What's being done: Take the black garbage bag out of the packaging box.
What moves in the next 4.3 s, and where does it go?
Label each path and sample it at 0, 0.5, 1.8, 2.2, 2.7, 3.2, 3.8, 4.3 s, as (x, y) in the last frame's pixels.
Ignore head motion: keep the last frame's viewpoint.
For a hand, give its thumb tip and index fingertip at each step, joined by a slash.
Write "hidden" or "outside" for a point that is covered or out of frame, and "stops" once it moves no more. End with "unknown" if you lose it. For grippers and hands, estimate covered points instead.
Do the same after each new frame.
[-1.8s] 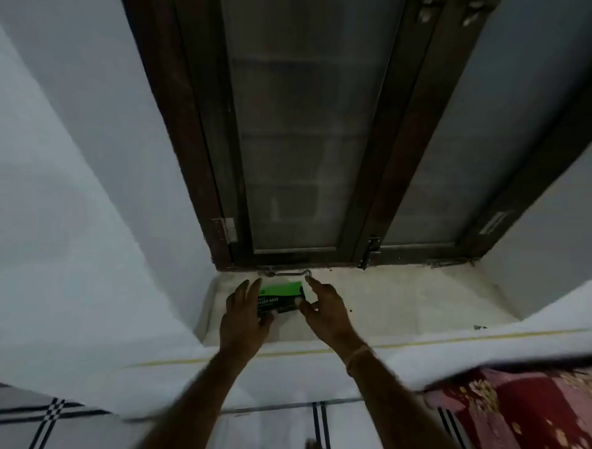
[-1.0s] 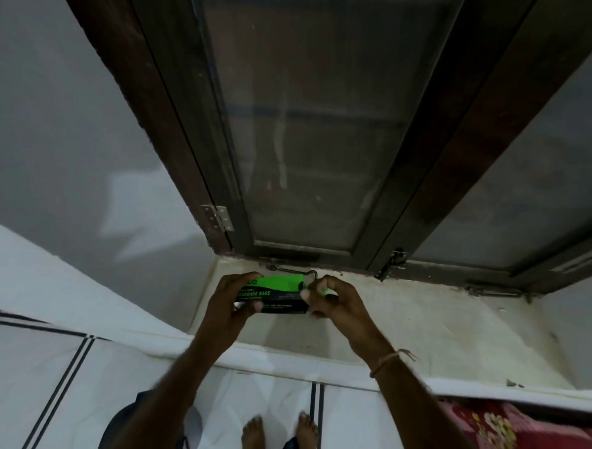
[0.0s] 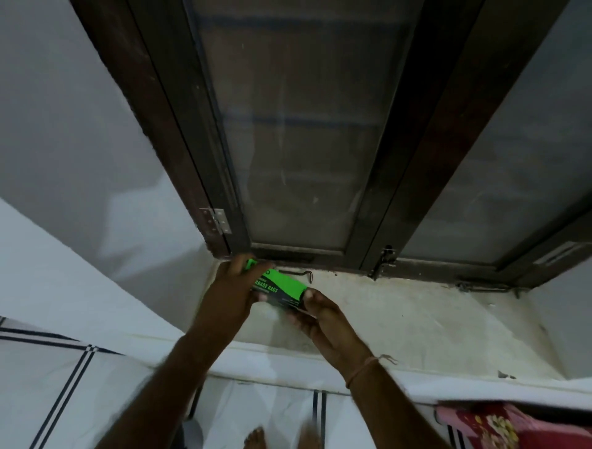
green and black garbage bag box: (275, 285) (262, 282) (254, 292) stops
roll of black garbage bags: hidden (308, 294) (274, 309) (255, 319) (237, 340) (229, 345) (239, 340) (255, 340)
black garbage bag: hidden hidden (293, 310) (272, 335) (259, 347) (252, 350) (269, 339) (284, 338)
left hand: (262, 295)/(270, 263) (253, 293)/(253, 267) (258, 296)/(274, 290) (256, 303)/(271, 295) (231, 310)/(260, 316) (225, 315)/(253, 320) (235, 316)/(265, 318) (241, 316)/(273, 314)
right hand: (307, 293)/(294, 288) (319, 289)/(311, 290) (300, 299)/(293, 299) (262, 293)/(257, 296) (278, 301)/(258, 307) (268, 317)/(256, 316) (284, 317)/(270, 316) (291, 316)/(280, 318)

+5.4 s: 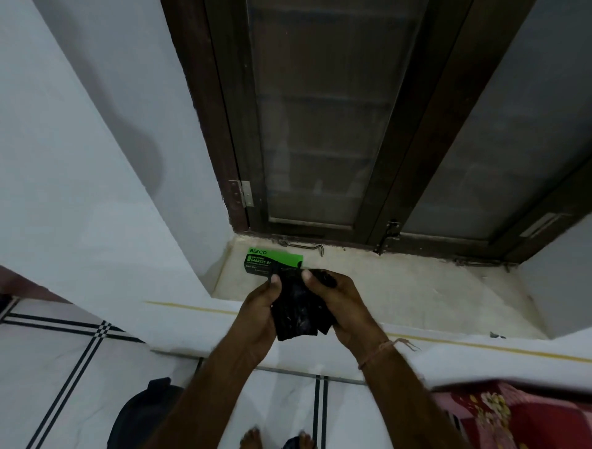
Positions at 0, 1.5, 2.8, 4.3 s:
left hand: (279, 276)/(295, 277) (278, 279)/(299, 282) (272, 279)/(297, 281) (270, 273)/(284, 271)
right hand: (305, 273)/(298, 275) (307, 283)/(303, 289) (309, 275)/(295, 281) (315, 274)/(298, 284)

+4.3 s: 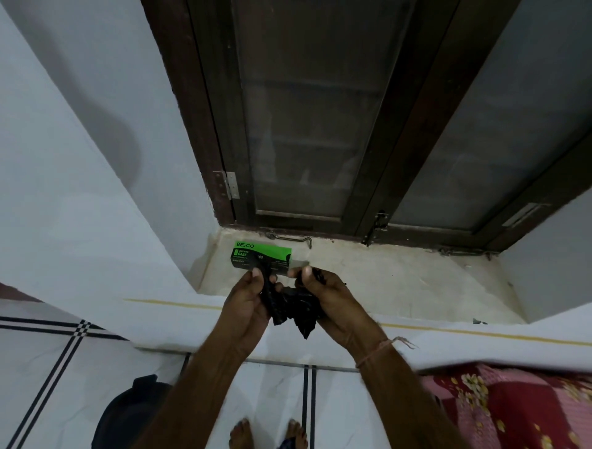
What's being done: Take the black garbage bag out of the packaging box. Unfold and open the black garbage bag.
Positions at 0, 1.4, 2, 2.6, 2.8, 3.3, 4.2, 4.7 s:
green and black garbage bag box: (261, 256) (261, 256) (261, 256) (261, 256) (264, 255) (270, 256) (283, 251) (286, 247)
roll of black garbage bags: (270, 293) (252, 274) (263, 279) (304, 270) (325, 270) (319, 260) hidden hidden
black garbage bag: (303, 306) (333, 319) (323, 317) (327, 319) (341, 311) (342, 294) (335, 289) (333, 287)
left hand: (258, 267)/(272, 265) (255, 258)/(259, 263) (266, 261)/(274, 264) (281, 260)/(269, 248) (269, 272)/(262, 236) (270, 269)/(267, 244) (283, 264)/(272, 241) (284, 263)/(275, 237)
right hand: (305, 268)/(287, 278) (338, 274)/(332, 294) (319, 260)/(305, 280) (329, 279)/(322, 275) (340, 278)/(336, 274) (331, 262)/(326, 256) (337, 252)/(338, 245) (321, 247)/(322, 234)

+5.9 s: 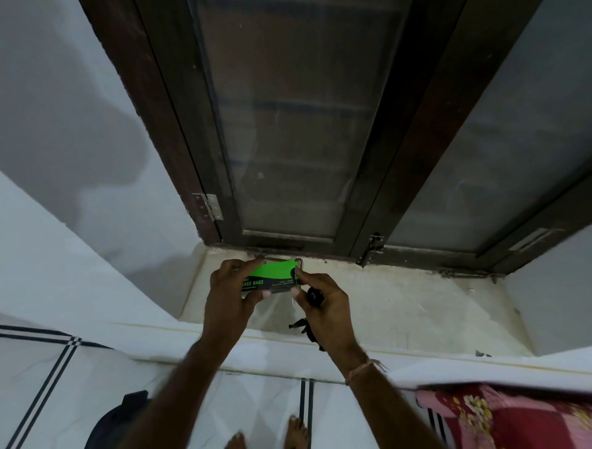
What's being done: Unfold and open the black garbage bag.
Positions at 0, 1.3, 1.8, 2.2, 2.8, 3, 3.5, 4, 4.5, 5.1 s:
green and black garbage bag box: (266, 276) (250, 284) stops
black garbage bag: (309, 327) (301, 370) outside outside outside outside hidden hidden hidden outside
left hand: (266, 291)/(260, 262) (260, 311)/(257, 305) outside outside outside outside unknown
right hand: (295, 289)/(297, 268) (291, 315)/(282, 320) outside outside outside unknown

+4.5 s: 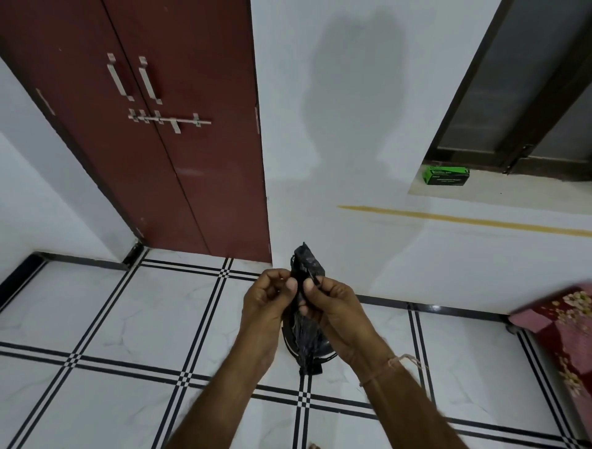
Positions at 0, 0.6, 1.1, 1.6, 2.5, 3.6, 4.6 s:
black garbage bag: (305, 305) (311, 300) (354, 315) (320, 318) (306, 293) (299, 312) (308, 322)
left hand: (297, 280)/(296, 279) (270, 284)/(282, 278) (334, 286)/(336, 278) (319, 271)/(326, 280) (272, 273)/(298, 278) (244, 282)/(261, 298) (303, 284)/(312, 285)
right hand: (304, 282)/(293, 286) (362, 252)/(346, 261) (335, 250)/(330, 271) (328, 283)/(328, 284) (350, 276)/(346, 281) (359, 280)/(356, 286) (356, 272)/(359, 274)

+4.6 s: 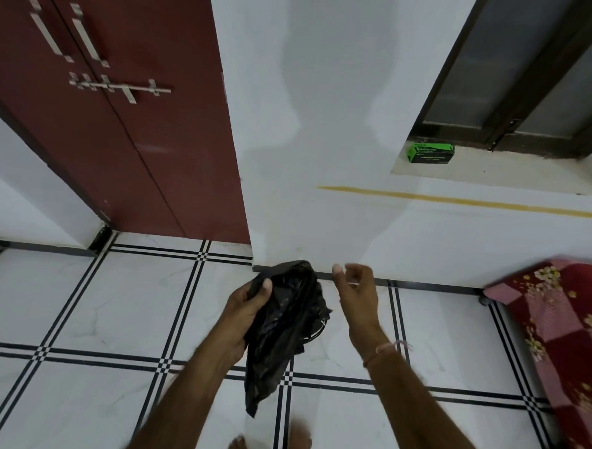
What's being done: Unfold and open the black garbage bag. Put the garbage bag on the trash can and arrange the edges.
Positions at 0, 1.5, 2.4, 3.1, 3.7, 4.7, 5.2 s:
black garbage bag: (280, 324) (274, 342) (285, 314) (303, 301) (293, 305) (292, 309) (291, 304)
left hand: (274, 282)/(286, 282) (248, 324)/(250, 336) (241, 284)/(257, 293) (285, 293)/(292, 297) (262, 301)/(264, 301) (269, 292)/(279, 295) (265, 294)/(271, 289)
right hand: (334, 266)/(337, 267) (320, 308)/(316, 312) (324, 291)/(320, 278) (317, 299)/(321, 285) (319, 302)/(320, 290) (310, 288)/(311, 293) (314, 291)/(315, 292)

